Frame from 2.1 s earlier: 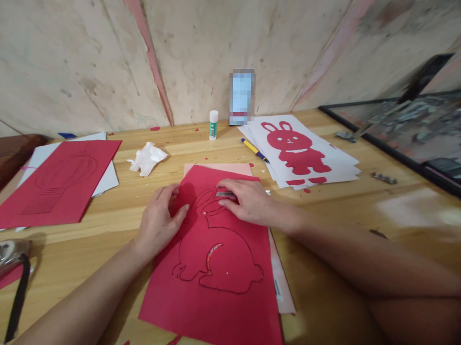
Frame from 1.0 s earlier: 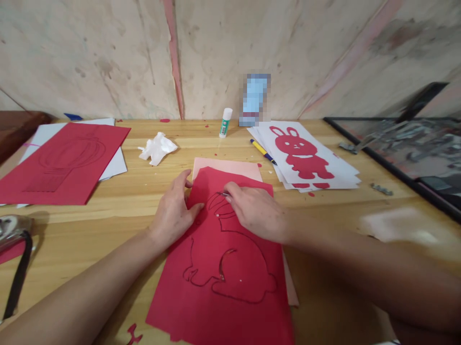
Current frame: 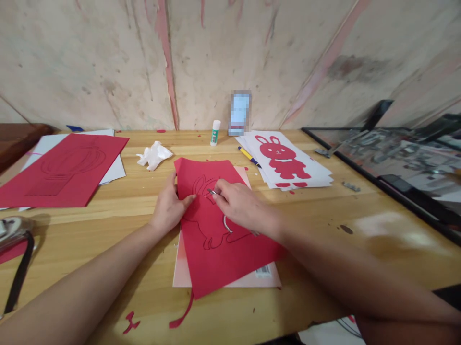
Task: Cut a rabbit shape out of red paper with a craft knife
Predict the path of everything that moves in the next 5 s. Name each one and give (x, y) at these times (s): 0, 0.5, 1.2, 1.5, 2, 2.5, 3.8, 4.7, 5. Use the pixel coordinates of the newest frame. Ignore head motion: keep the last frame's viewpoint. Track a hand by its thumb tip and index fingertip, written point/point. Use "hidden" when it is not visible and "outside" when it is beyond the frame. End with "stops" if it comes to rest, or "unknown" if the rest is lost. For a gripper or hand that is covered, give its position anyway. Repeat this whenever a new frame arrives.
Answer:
left hand: (197, 193)/(185, 172) (189, 198)/(198, 199) (187, 204)/(202, 210) stops
right hand: (216, 193)/(216, 196) (210, 197)/(210, 199) (212, 199)/(211, 202) (212, 198)/(211, 202) (212, 199)/(211, 202) (212, 200)/(211, 202) (212, 202)/(212, 202) (212, 199)/(209, 203) (214, 189)/(214, 191)

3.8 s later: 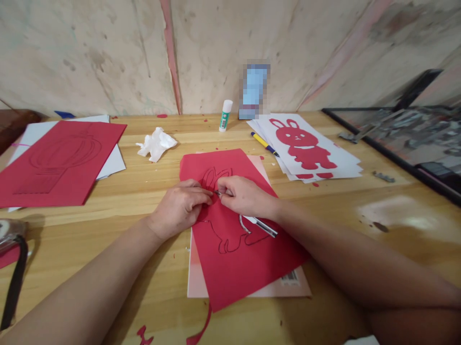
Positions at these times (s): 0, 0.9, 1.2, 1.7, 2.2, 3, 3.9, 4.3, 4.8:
red paper with rabbit outline: (236, 218) (236, 218) (236, 218) (235, 214) (234, 211) (249, 222) (226, 203) (217, 193) (216, 197)
silver craft knife: (249, 217) (256, 214) (255, 206) (249, 176) (254, 160) (265, 145) (290, 140) (288, 158) (280, 164)
left hand: (200, 200)/(214, 206) (200, 201)/(216, 206) (200, 201)/(215, 207) (190, 185)/(180, 174) (193, 194)/(188, 168) (212, 203)/(222, 192) (203, 201)/(201, 192) (173, 178)/(163, 162) (175, 170)/(163, 155)
right hand: (225, 198)/(226, 198) (225, 195)/(222, 199) (226, 183)/(227, 185) (236, 168)/(239, 173) (246, 154)/(243, 155) (249, 157)/(245, 137) (272, 143)/(276, 143) (271, 158)/(278, 153) (253, 157)/(263, 159)

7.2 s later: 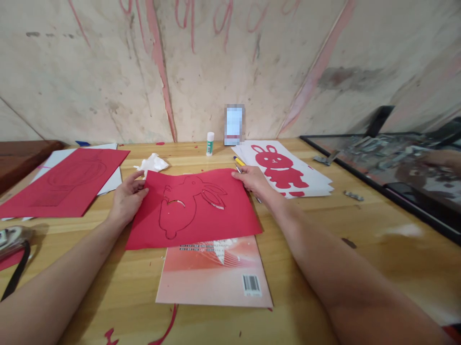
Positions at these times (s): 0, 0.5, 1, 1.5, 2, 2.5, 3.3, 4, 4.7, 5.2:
silver craft knife: (246, 178) (239, 179) (239, 179) (224, 172) (225, 180) (229, 179) (228, 180) (230, 178) stops
left hand: (152, 189)/(146, 173) (151, 169)/(149, 155) (206, 202)/(211, 198) stops
right hand: (231, 173)/(230, 174) (230, 178)/(233, 179) (230, 177)/(233, 178) (218, 171)/(219, 174) (210, 181)/(211, 186) (215, 182)/(213, 187) stops

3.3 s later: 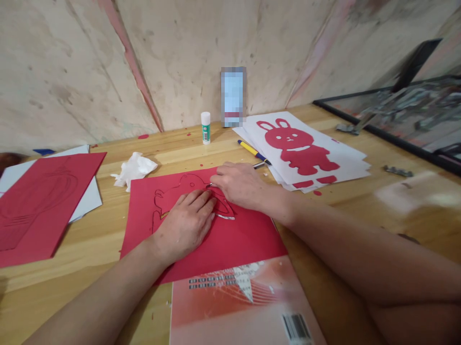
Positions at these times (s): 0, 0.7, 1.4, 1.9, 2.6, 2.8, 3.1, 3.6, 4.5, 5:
silver craft knife: (236, 175) (238, 173) (240, 172) (241, 172) (244, 175) (244, 175) (245, 176) (247, 177) (249, 178) (251, 181)
right hand: (218, 182)/(217, 187) (216, 184)/(215, 187) (221, 183)/(218, 187) (219, 182)/(219, 187) (223, 183)/(221, 188) (224, 184)/(222, 188) (226, 184)/(224, 187) (227, 184)/(226, 187) stops

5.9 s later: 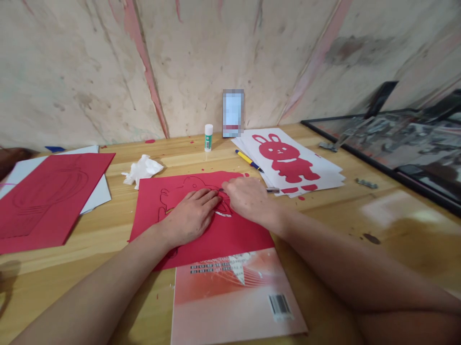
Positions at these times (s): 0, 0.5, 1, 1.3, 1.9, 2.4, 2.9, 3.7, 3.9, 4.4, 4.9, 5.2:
silver craft knife: (249, 190) (251, 191) (253, 191) (254, 191) (253, 191) (254, 192) (254, 192) (256, 194) (257, 194) (260, 195) (260, 194) (245, 182)
left hand: (213, 211)/(222, 199) (213, 211)/(223, 199) (213, 211)/(222, 199) (213, 211)/(221, 199) (225, 216)/(225, 197) stops
right hand: (230, 190)/(228, 193) (230, 189)/(229, 194) (234, 191)/(232, 195) (234, 191)/(233, 195) (232, 193)/(231, 195) (235, 192)/(233, 194) (233, 193)/(232, 195) (233, 195)/(233, 197) (235, 195)/(234, 198) (238, 196)/(237, 200) (240, 195)/(239, 199) (228, 177)/(227, 179)

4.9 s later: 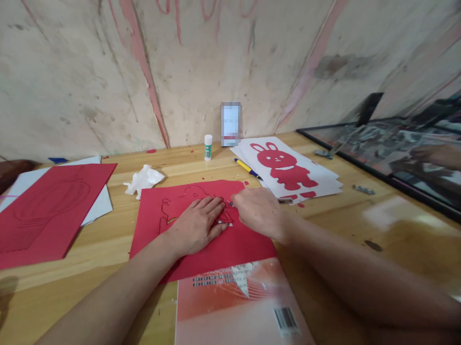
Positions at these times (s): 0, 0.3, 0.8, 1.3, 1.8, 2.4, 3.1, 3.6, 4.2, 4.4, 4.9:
silver craft knife: (261, 202) (245, 191) (238, 193) (223, 196) (225, 198) (223, 197) (226, 191) (227, 192) stops
left hand: (228, 225)/(225, 205) (222, 221)/(225, 204) (211, 237)/(210, 215) (216, 227)/(214, 207) unknown
right hand: (241, 203)/(240, 208) (228, 186)/(228, 188) (223, 191)/(222, 192) (220, 196)/(217, 197) (220, 198)/(217, 200) (221, 202)/(216, 203) (218, 200)/(215, 202) (219, 200)/(215, 202) (219, 201)/(217, 203) (220, 201)/(218, 204) (222, 200)/(219, 202)

